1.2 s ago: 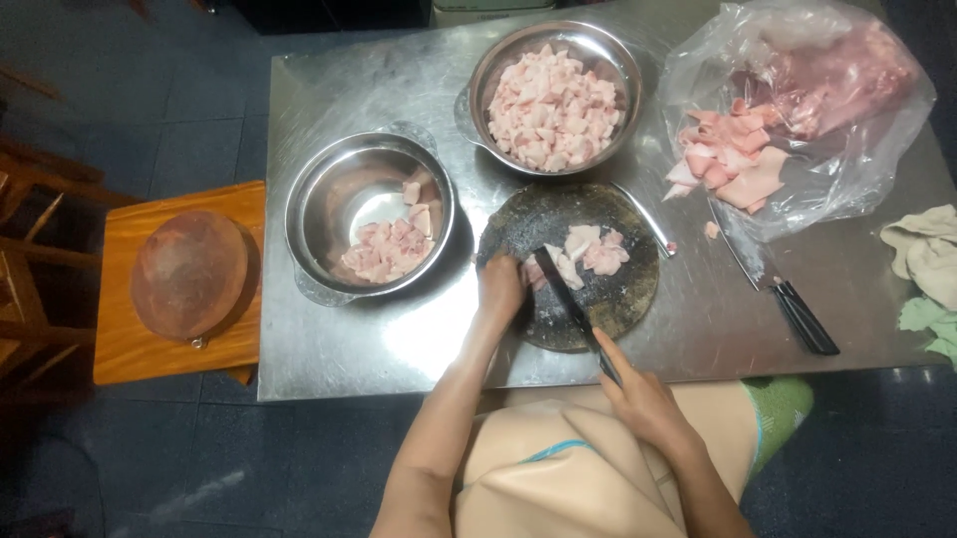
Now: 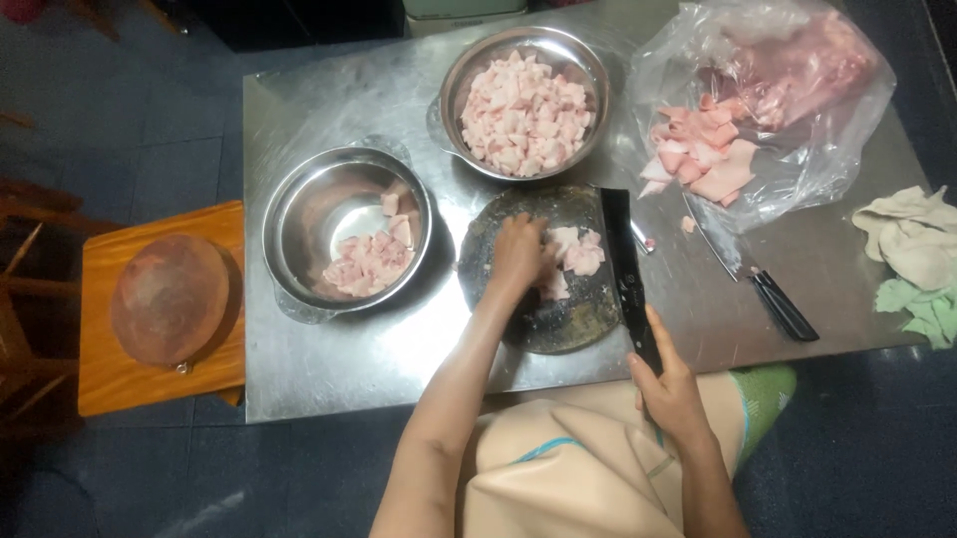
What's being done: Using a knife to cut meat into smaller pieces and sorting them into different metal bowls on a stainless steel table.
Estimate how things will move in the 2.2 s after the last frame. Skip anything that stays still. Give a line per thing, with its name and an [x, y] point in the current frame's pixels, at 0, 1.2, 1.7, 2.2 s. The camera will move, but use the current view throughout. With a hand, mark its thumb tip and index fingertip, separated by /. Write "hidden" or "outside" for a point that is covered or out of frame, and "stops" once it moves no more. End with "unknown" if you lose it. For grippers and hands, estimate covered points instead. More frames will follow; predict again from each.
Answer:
black cleaver: [628, 284] [551, 309] [572, 297] [552, 324]
small pale piece of pork: hidden [494, 233] [526, 277] hidden
pink strip of fatty pork: [555, 282] [547, 277] [572, 265] [568, 270]
left hand: [554, 248]/[545, 228] [490, 242]/[492, 232] [517, 274]/[524, 257] [509, 268]/[513, 269]
right hand: [634, 358]/[646, 307] [580, 372]/[573, 327] [594, 368]/[594, 318] [578, 398]/[573, 349]

